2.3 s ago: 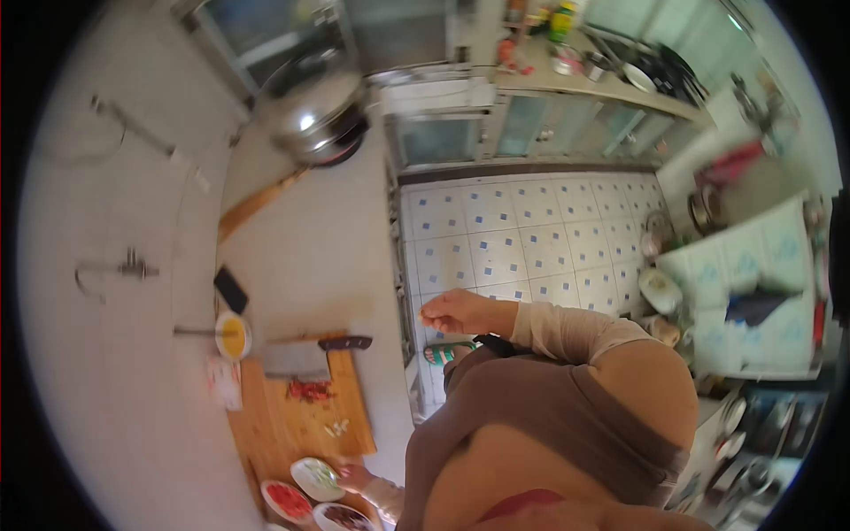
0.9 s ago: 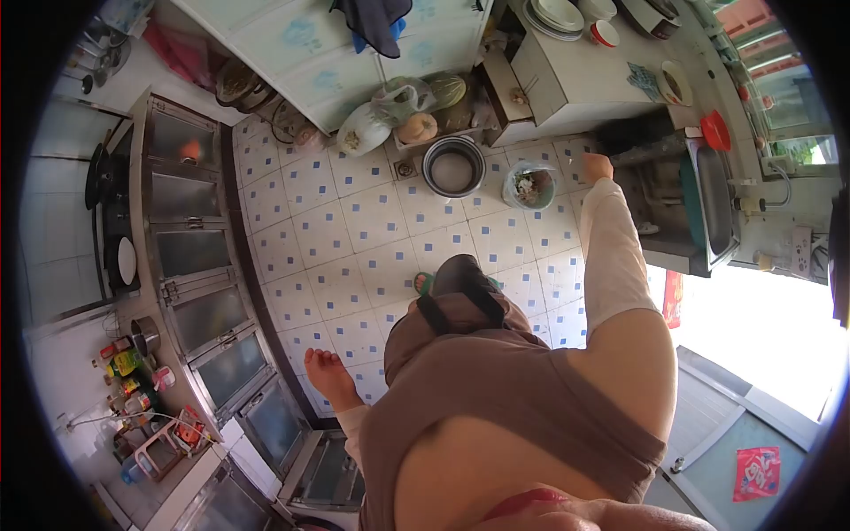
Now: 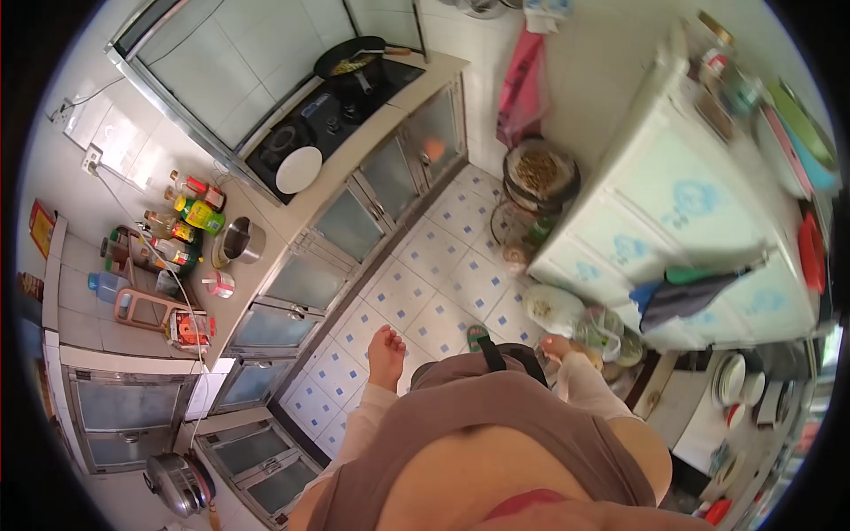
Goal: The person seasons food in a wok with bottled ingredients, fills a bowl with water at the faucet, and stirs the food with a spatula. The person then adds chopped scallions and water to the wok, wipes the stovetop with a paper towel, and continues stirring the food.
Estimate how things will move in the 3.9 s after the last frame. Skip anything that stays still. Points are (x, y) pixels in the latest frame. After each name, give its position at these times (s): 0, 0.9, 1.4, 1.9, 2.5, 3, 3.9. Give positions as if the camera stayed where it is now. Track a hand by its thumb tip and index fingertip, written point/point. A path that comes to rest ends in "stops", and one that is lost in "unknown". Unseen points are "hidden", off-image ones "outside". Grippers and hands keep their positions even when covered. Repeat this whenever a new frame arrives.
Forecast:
metal spatula with wooden handle: (382, 50) (382, 50) (373, 44) (366, 49) (355, 50) (362, 34) (344, 35)
left hand: (387, 332)/(387, 326) (351, 109)/(358, 110) (364, 78)/(371, 79) stops
right hand: (538, 346)/(542, 349) (413, 65)/(415, 61) (398, 43)/(388, 36) (392, 41)/(380, 36) (375, 46)/(364, 41) (380, 13)/(369, 18) (357, 8)/(359, 10)

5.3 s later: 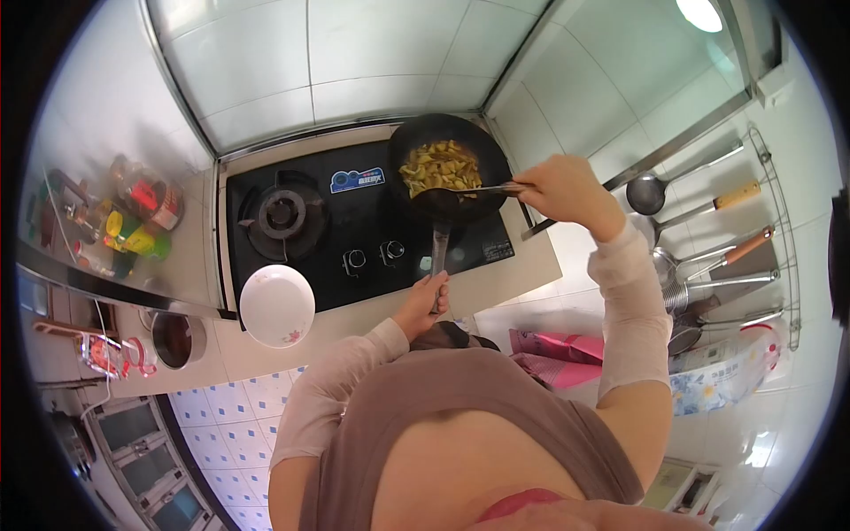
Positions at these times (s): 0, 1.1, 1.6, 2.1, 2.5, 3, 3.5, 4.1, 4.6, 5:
metal spatula with wooden handle: (482, 190) (485, 164) (469, 153) (486, 175) (478, 169) (502, 160) (496, 176) (487, 182) (491, 175) (488, 183)
right hand: (521, 188)/(526, 190) (544, 182)/(541, 175) (521, 164)/(520, 164) (544, 188)/(540, 174) (521, 183)/(524, 174) (542, 169)/(547, 166) (528, 179)/(540, 196) (538, 209)/(541, 197) (533, 192)/(530, 179) (527, 194)/(526, 186)

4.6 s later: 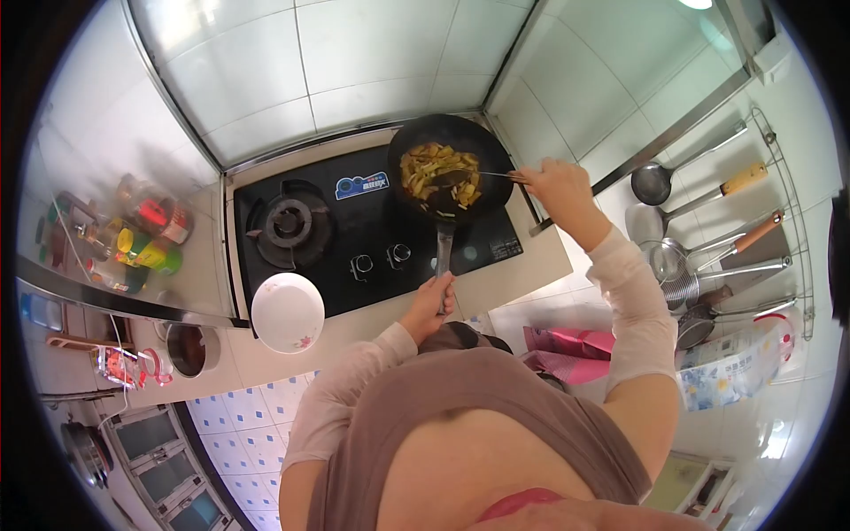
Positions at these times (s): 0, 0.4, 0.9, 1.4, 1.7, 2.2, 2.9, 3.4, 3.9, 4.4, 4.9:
metal spatula with wooden handle: (489, 174) (486, 182) (462, 164) (478, 172) (488, 171) (470, 174) (503, 192) (529, 210) (520, 181) (485, 189) (489, 204)
white bowl with pink flower: (287, 312) (287, 312) (287, 312) (287, 312) (287, 312) (287, 312) (287, 312) (287, 312) (288, 312) (316, 245) (427, 149)
left hand: (448, 272)/(452, 279) (448, 275)/(453, 281) (449, 275)/(451, 281) (447, 274)/(451, 280) (448, 273)/(452, 280) (450, 274)/(453, 280) (450, 274)/(454, 281) (340, 311)/(351, 312) (304, 336)/(303, 326) (312, 286)/(309, 267) (408, 161)/(413, 153)
right hand: (532, 188)/(528, 175) (527, 190)/(525, 182) (505, 177)/(509, 168) (525, 201)/(513, 186) (517, 203)/(511, 183) (499, 213)/(494, 189) (517, 238)/(525, 218) (579, 240)/(566, 223) (566, 209)/(552, 193) (513, 236)/(516, 214) (531, 253)/(527, 233)

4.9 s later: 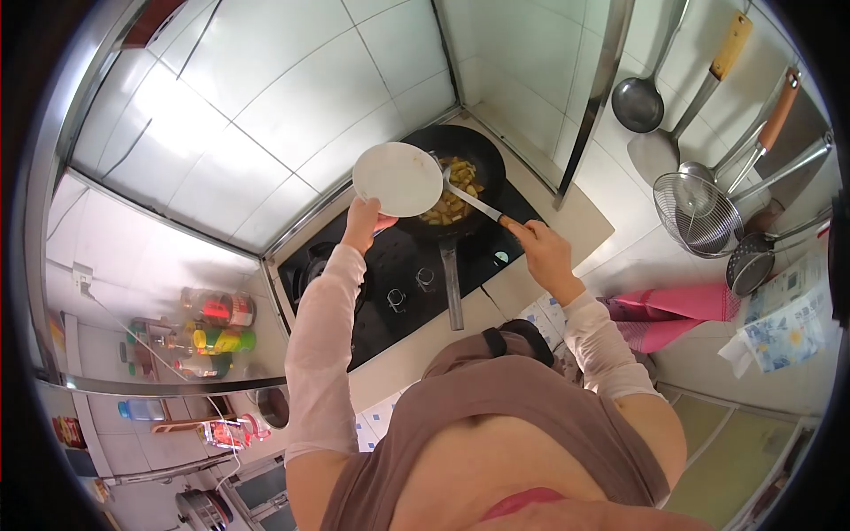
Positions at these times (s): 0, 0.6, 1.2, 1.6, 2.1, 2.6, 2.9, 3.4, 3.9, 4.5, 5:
metal spatula with wooden handle: (478, 204) (475, 199) (483, 193) (457, 206) (457, 204) (475, 198) stops
white bowl with pink flower: (397, 179) (404, 151) (349, 200) (347, 351) (351, 362) stops
left hand: (379, 201)/(385, 189) (377, 160)/(369, 157) (329, 234)/(328, 223) (350, 378)/(344, 370) (361, 385)/(354, 377) (360, 384)/(375, 388) (399, 400)/(403, 408) (425, 424)/(425, 422) (504, 420)/(492, 415) stops
right hand: (530, 242)/(513, 225) (524, 237)/(509, 218) (518, 238)/(518, 224) (505, 246)/(497, 228) (501, 237)/(489, 221) (499, 248)/(496, 228) (489, 248)/(488, 228) (505, 309)/(504, 309) (419, 291)/(415, 275) stops

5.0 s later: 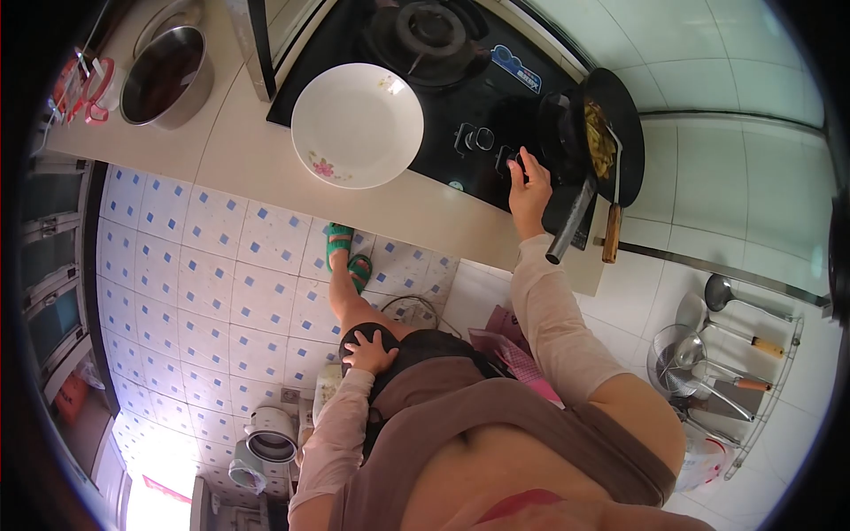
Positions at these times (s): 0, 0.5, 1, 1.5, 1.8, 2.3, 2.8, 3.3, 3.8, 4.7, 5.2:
white paper towel: hidden hidden hidden hidden hidden hidden (618, 453) (572, 427) (584, 431) (546, 329) (601, 339)
left hand: (397, 352)/(376, 331) (399, 351)/(378, 330) (399, 337)/(383, 311) (369, 314)/(355, 293) (341, 302)/(328, 278) (357, 283)/(362, 254) (486, 334)/(496, 315) (537, 362)/(548, 348) (545, 371)/(558, 351) (550, 309)/(553, 325) (592, 330)/(588, 329)
right hand: (511, 163)/(521, 149) (521, 167)/(532, 153) (564, 215)/(552, 212) (566, 220)/(561, 220) (558, 224)/(550, 221) (569, 236)/(551, 230) (607, 447)/(605, 434) (559, 441)/(559, 438) (575, 431)/(578, 430) (516, 338)/(511, 314) (601, 365)/(614, 341)

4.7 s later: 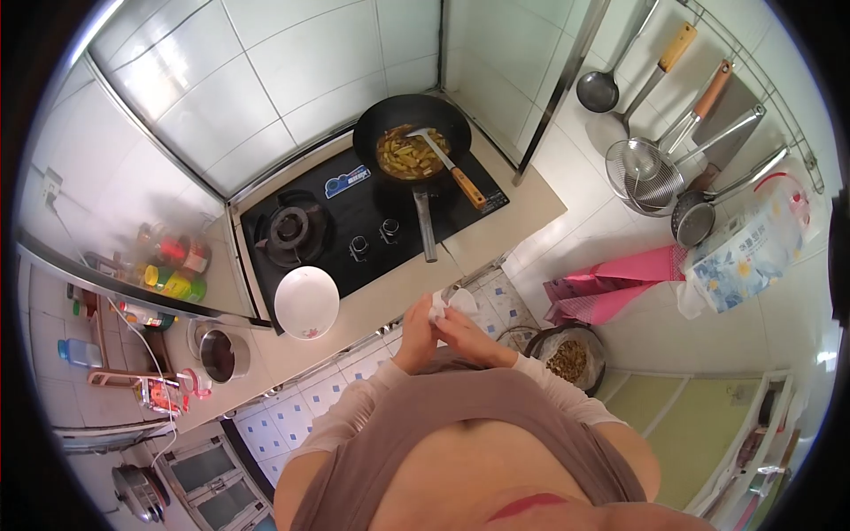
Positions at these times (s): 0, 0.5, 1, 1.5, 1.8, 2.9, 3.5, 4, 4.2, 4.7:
white paper towel: (450, 304) (445, 286) (489, 292) (461, 308) (465, 309) (363, 204) (336, 216) (340, 214) (333, 237) (365, 204)
left hand: (425, 297)/(443, 300) (431, 290)/(458, 281) (462, 329)/(473, 314) (461, 320)/(467, 327) (454, 312)/(467, 302) (295, 381)/(303, 370) (309, 335)/(314, 325) (285, 344)/(289, 336) stops
right hand: (435, 326)/(426, 316) (448, 304)/(442, 283) (483, 288)/(472, 288) (463, 302)/(440, 313) (469, 306)/(457, 286) (366, 209)/(362, 203) (347, 225)/(333, 224) (347, 218)/(342, 210) (335, 240)/(333, 234) (357, 194)/(363, 191)

